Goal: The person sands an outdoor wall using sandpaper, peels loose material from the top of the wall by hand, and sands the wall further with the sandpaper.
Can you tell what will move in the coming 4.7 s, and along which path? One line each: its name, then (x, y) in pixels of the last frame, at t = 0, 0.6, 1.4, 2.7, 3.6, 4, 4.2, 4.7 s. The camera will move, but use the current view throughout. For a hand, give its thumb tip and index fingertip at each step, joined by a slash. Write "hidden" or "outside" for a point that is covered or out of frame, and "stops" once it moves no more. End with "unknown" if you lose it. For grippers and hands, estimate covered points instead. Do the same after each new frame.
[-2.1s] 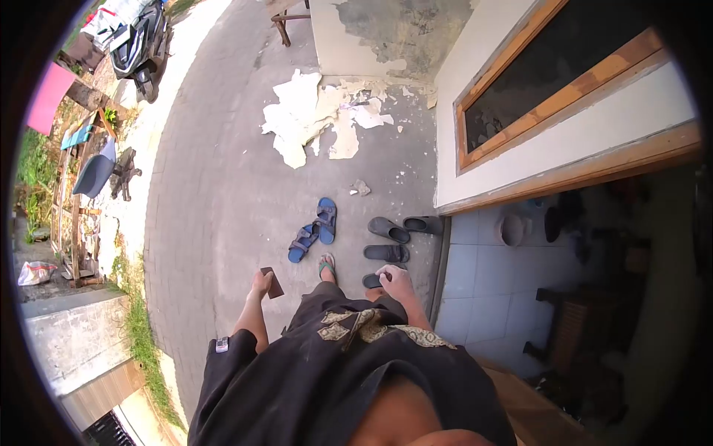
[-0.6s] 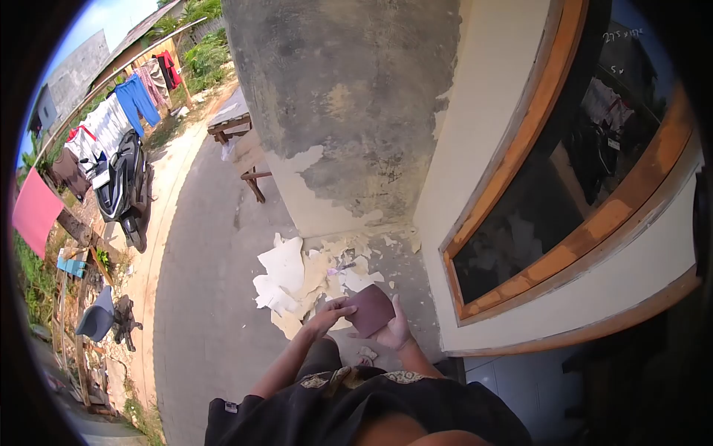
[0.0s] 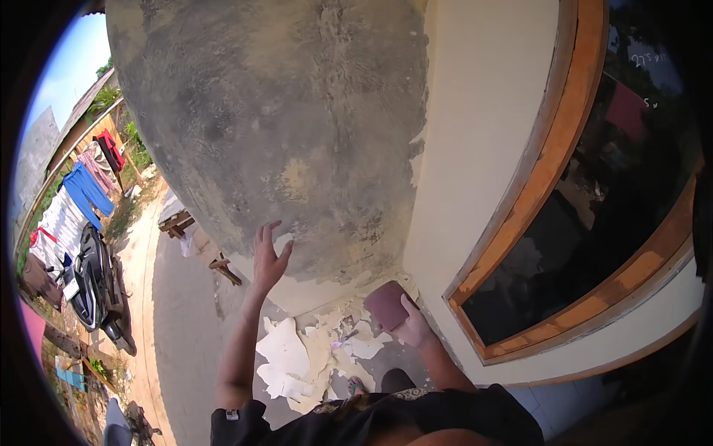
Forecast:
folded maroon sandpaper: (388, 304) (419, 101) (373, 113) (412, 114) (419, 100) (419, 86) (420, 84) (420, 72)
left hand: (290, 244)/(278, 222) (221, 52)/(217, 33) (227, 52)/(222, 33) (220, 59)/(215, 40) (221, 59)/(214, 40) stops
right hand: (404, 295)/(386, 291) (412, 104)/(422, 101) (363, 123)/(363, 110) (404, 120)/(402, 111) (410, 111)/(408, 102) (413, 94)/(410, 82) (412, 96)/(410, 84) (413, 85)/(410, 72)

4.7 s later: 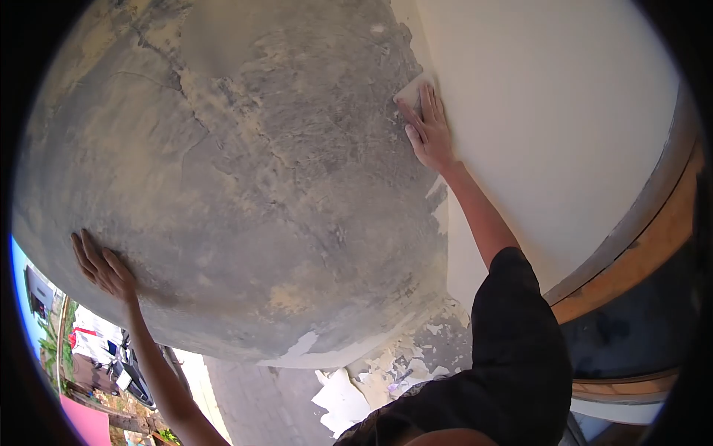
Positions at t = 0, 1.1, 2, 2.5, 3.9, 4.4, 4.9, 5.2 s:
folded maroon sandpaper: (413, 96) (391, 51) outside outside (383, 37) (408, 94) (392, 35) (442, 260)
right hand: (408, 123)/(396, 101) (384, 80)/(377, 53) outside outside (380, 55)/(380, 24) (403, 117)/(395, 93) (389, 57)/(381, 32) (442, 277)/(437, 257)

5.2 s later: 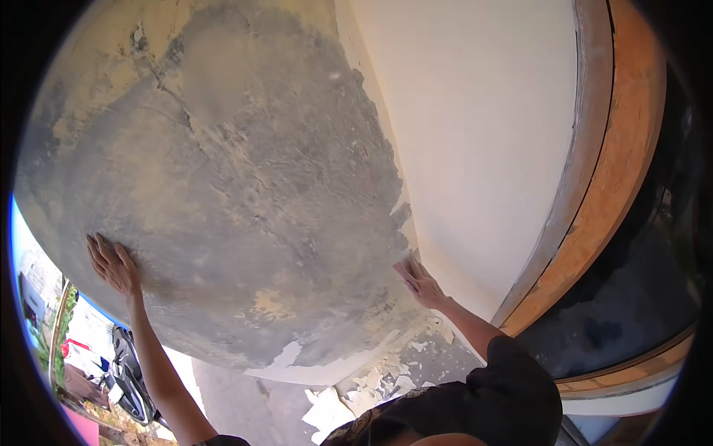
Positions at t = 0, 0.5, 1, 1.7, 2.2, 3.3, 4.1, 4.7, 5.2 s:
folded maroon sandpaper: (405, 268) (447, 341) (442, 346) (423, 321) (338, 103) (189, 111) (252, 100) (457, 363) outside
left hand: (115, 243)/(95, 232) (117, 243)/(95, 232) (115, 247)/(96, 235) (112, 248)/(95, 236) (115, 224)/(94, 225) (118, 222)/(93, 222) (119, 221)/(96, 218) (255, 366)/(237, 357) outside/(369, 441)
right hand: (406, 283)/(401, 265) (444, 344)/(445, 356) (437, 347)/(444, 342) (420, 327)/(423, 323) (326, 124)/(331, 96) (193, 134)/(174, 116) (245, 133)/(232, 108) (459, 355)/(453, 359) outside

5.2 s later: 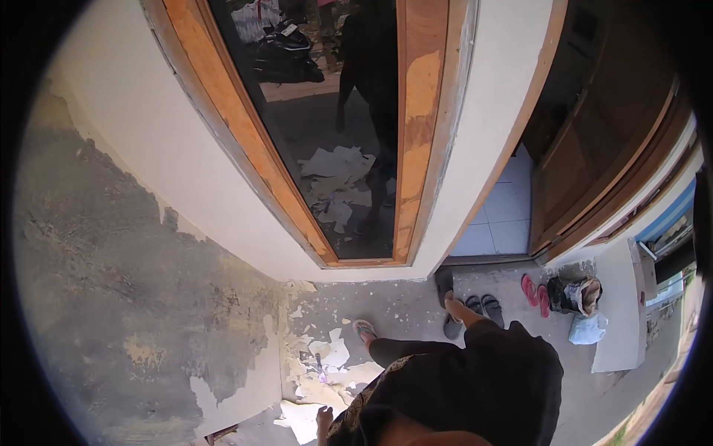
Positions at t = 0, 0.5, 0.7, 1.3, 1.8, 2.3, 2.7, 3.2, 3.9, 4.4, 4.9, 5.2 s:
folded maroon sandpaper: (449, 299) (465, 285) (455, 268) (355, 282) (162, 208) hidden (50, 124) hidden (58, 126) (57, 126) (48, 115) hidden
left hand: (332, 406)/(327, 405) (373, 395)/(365, 394) (383, 383)/(375, 384) (333, 384)/(321, 388) (66, 336)/(52, 332) unknown
right hand: (444, 304)/(449, 294) (459, 288)/(463, 291) (452, 272)/(455, 274) (351, 273)/(350, 278) (158, 212)/(163, 209) unknown

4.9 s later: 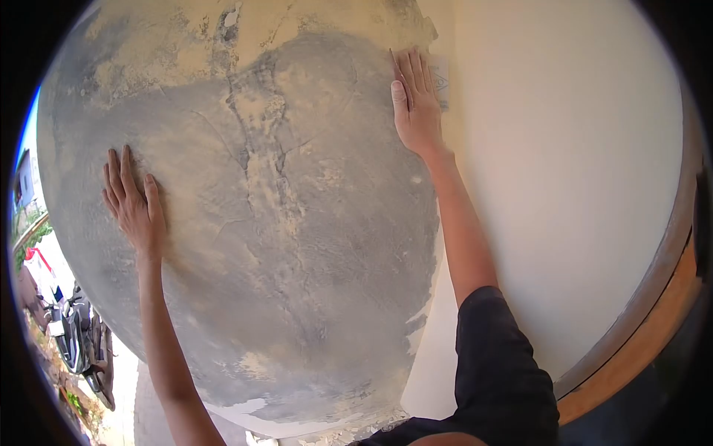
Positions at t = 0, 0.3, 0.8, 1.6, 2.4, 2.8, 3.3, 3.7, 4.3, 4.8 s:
folded maroon sandpaper: (421, 81) (431, 27) (397, 51) (359, 23) (397, 17) (101, 142) (121, 83) (373, 31) (366, 21) (359, 14)
right hand: (397, 83)/(400, 51) (400, 9)/outside (361, 55)/(368, 24) (317, 16)/outside (388, 26)/(392, 3) (98, 170)/(97, 143) (96, 112)/(102, 80) (344, 37)/(368, 25) (337, 29)/(362, 15) (341, 25)/(363, 19)

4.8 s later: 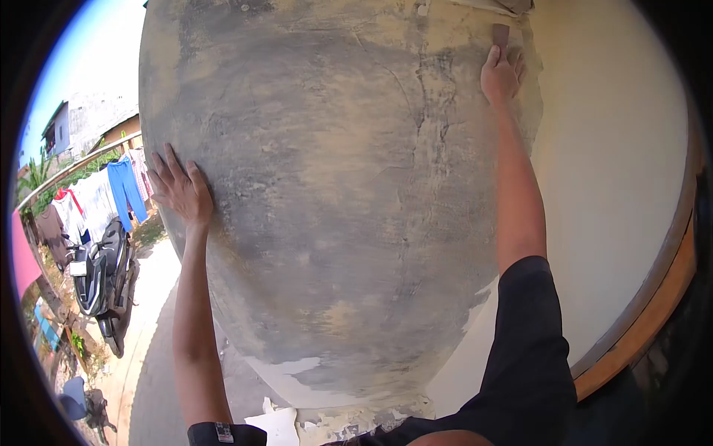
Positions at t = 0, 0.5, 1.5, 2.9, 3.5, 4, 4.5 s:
folded maroon sandpaper: (502, 41) (436, 24) (314, 80) (395, 191) (501, 141) outside outside
left hand: (190, 163)/(167, 145) (186, 164)/(163, 148) (186, 166)/(162, 151) (181, 179)/(159, 162) outside outside outside
right hand: (494, 47)/(500, 43) (431, 37)/(431, 20) (316, 114)/(300, 91) (401, 206)/(384, 189) (489, 156)/(492, 133) outside outside

